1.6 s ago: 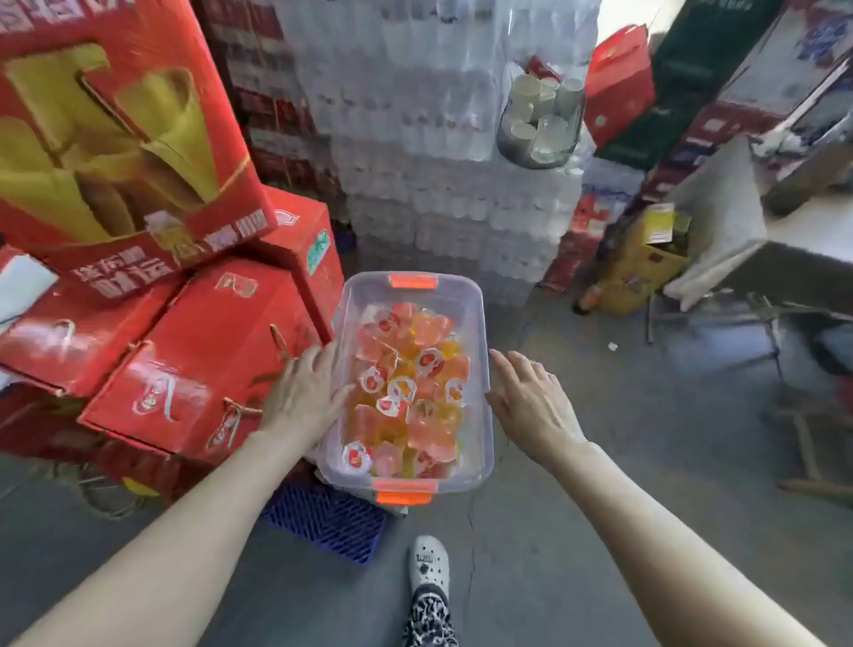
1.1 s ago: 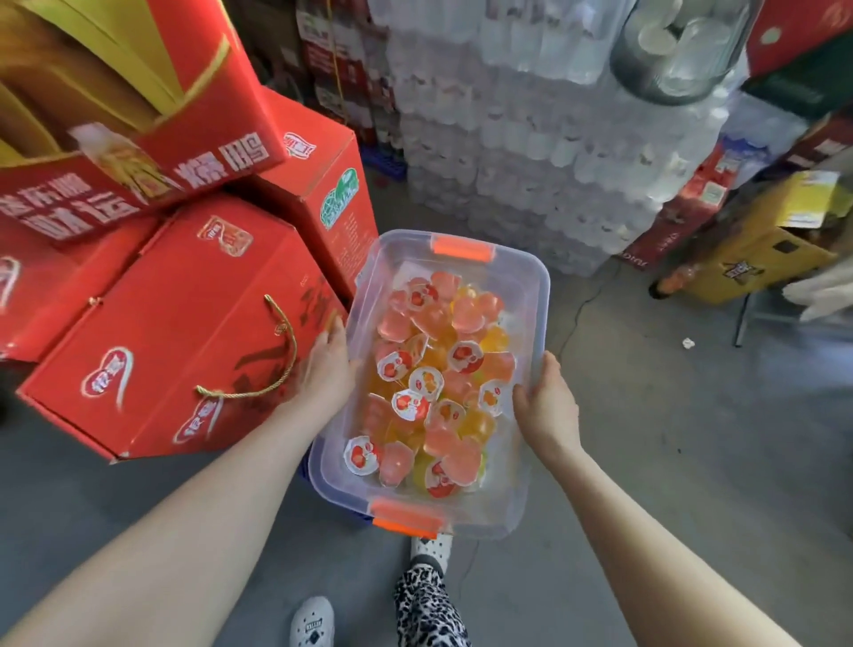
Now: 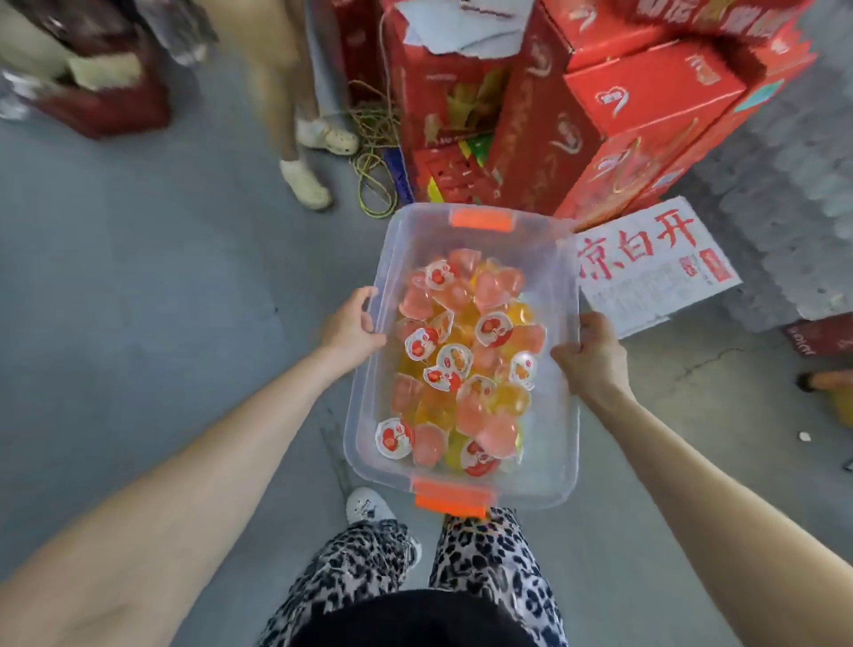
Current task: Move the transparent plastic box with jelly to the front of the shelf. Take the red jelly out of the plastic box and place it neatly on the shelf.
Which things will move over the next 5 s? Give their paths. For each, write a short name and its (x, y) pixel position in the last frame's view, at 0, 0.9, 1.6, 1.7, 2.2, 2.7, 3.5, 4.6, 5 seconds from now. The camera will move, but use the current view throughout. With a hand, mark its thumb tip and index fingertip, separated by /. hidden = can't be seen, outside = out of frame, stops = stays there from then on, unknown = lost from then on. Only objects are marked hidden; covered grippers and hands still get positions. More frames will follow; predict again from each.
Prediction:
transparent plastic box with orange latches: (467, 358) outside outside outside outside outside outside outside outside
left hand: (378, 337)/(375, 292) outside outside outside outside outside outside outside outside
right hand: (556, 350)/(570, 328) outside outside outside outside outside outside outside outside

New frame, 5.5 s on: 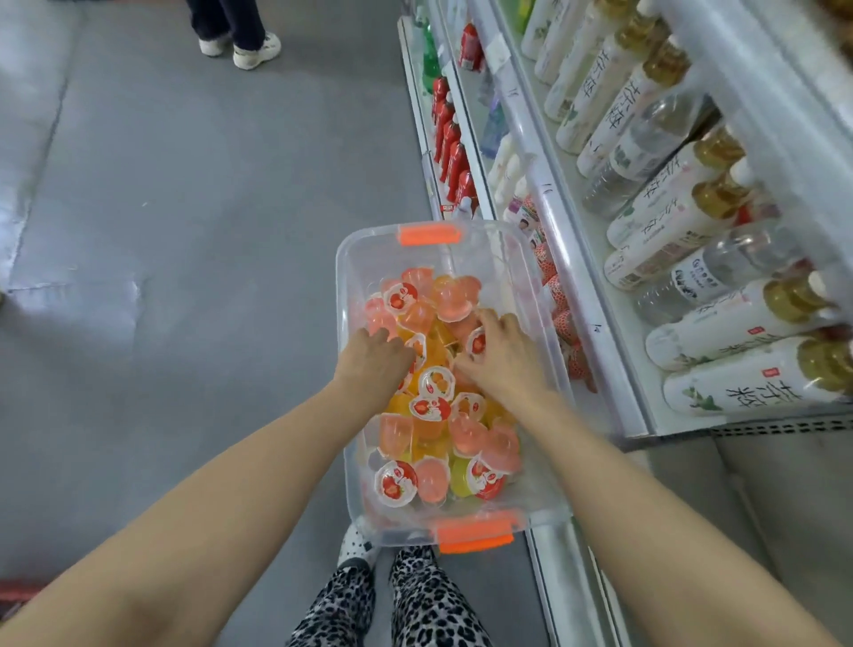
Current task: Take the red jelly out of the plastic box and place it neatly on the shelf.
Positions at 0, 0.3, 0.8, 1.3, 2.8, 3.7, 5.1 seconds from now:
red jelly cup: (476, 343) (513, 360) outside outside outside stops
red jelly cup: (411, 365) (422, 359) (584, 391) outside outside outside outside
left hand: (392, 370)/(405, 345) (420, 382)/(422, 345) (616, 485)/(613, 419) outside outside outside (402, 395)/(420, 368)
right hand: (457, 351)/(480, 312) (490, 369)/(514, 336) (803, 612)/outside outside outside outside (504, 453)/(518, 437)

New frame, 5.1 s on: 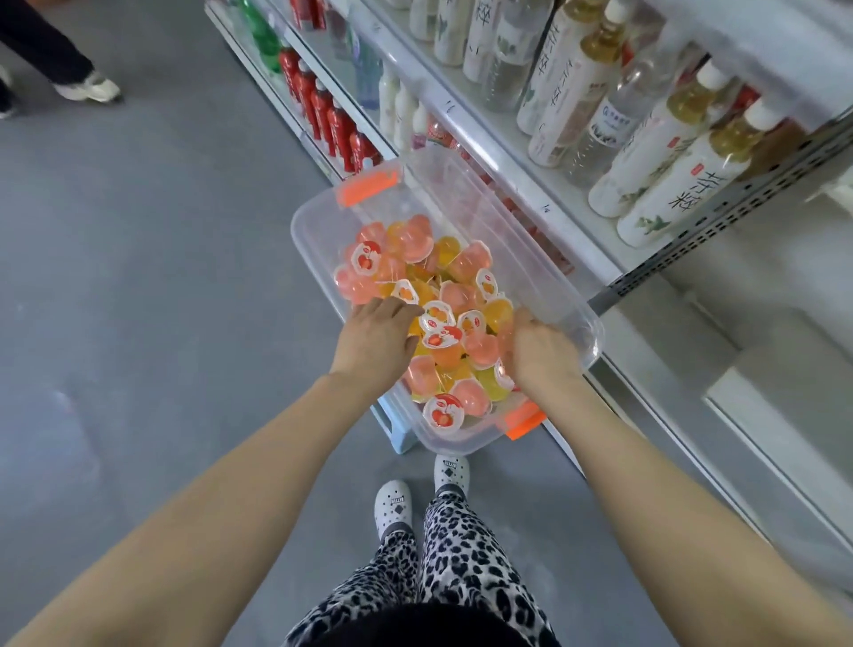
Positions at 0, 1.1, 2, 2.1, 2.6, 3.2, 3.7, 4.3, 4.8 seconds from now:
red jelly cup: (507, 372) (685, 341) outside outside outside outside stops
red jelly cup: hidden (539, 307) outside outside outside outside outside stops
left hand: (417, 332)/(420, 303) (553, 340)/(552, 289) outside outside outside outside outside (476, 330)/(481, 297) (411, 338)/(414, 327)
right hand: (521, 341)/(526, 324) (657, 358)/(703, 315) outside outside outside outside outside (619, 406)/(631, 366) (492, 351)/(487, 337)

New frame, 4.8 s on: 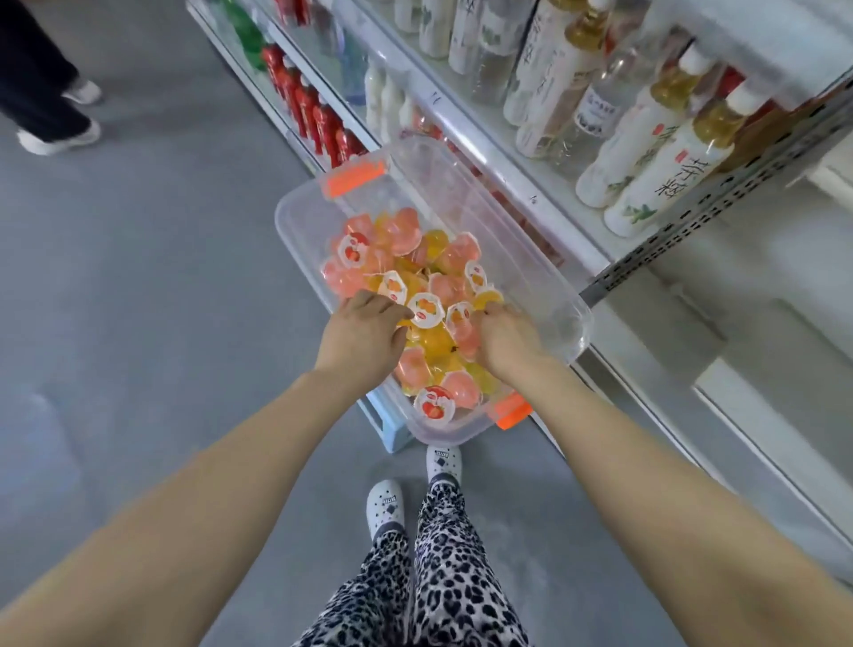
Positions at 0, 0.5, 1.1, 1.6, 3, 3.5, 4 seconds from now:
red jelly cup: (468, 340) (495, 323) (509, 340) hidden outside outside outside
red jelly cup: hidden (450, 287) (452, 289) (441, 265) outside outside outside
left hand: (400, 328)/(404, 317) (427, 311)/(432, 277) (447, 296)/(455, 271) (448, 280)/(443, 248) outside outside outside
right hand: (482, 342)/(477, 328) (495, 337)/(511, 307) (501, 342)/(498, 320) (488, 362)/(474, 338) outside outside outside

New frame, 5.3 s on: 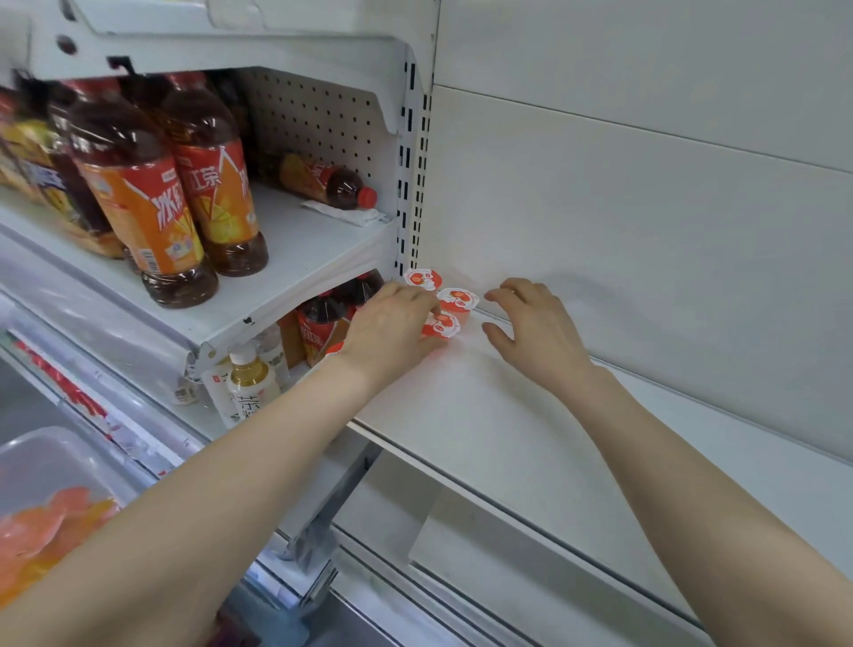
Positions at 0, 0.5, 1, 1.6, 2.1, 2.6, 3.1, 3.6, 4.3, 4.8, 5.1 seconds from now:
red jelly cup: hidden hidden hidden outside (42, 640) (85, 600) (69, 593) (68, 584) (406, 399) (411, 363) (414, 358)
red jelly cup: hidden hidden outside outside outside outside outside outside (210, 488) (285, 432) (337, 415)
left hand: (446, 335)/(437, 309) (324, 384)/(322, 339) outside outside outside outside outside outside/(9, 585) (246, 504)/(272, 440) (322, 446)/(326, 395) (368, 424)/(363, 385)
right hand: (493, 331)/(494, 302) (381, 383)/(389, 338) (102, 620)/(127, 561) outside (82, 622)/(74, 602) (104, 581)/(104, 552) (77, 610)/(75, 556) (71, 598)/(101, 546) (395, 400)/(421, 381) (400, 375)/(418, 345) (409, 377)/(419, 344)

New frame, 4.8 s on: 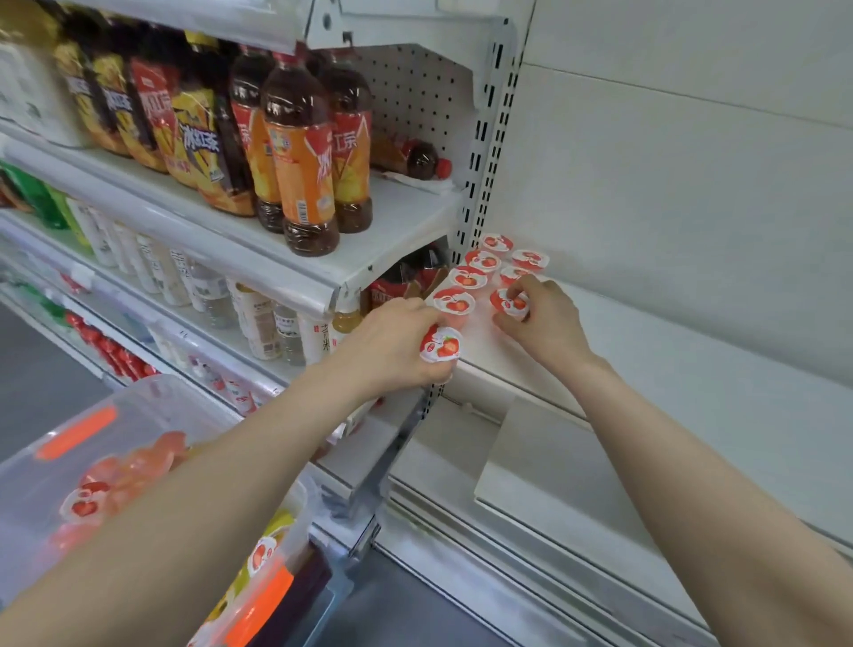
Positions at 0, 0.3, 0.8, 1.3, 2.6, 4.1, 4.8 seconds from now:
red jelly cup: (440, 345) (479, 334) (502, 326) (504, 327) hidden hidden (433, 358)
red jelly cup: hidden hidden hidden hidden hidden (223, 507) (335, 489)
red jelly cup: hidden hidden hidden hidden (113, 467) (132, 471) (210, 493)
left hand: (457, 363)/(451, 326) (492, 348)/(479, 319) (509, 338)/(488, 307) (511, 344)/(492, 293) (86, 540)/(92, 509) (137, 490)/(129, 459) (231, 524)/(238, 467)
right hand: (497, 317)/(509, 293) (503, 320)/(509, 292) (554, 313)/(558, 282) (554, 311)/(558, 276) (219, 522)/(209, 485) (223, 504)/(226, 485) (314, 508)/(339, 477)

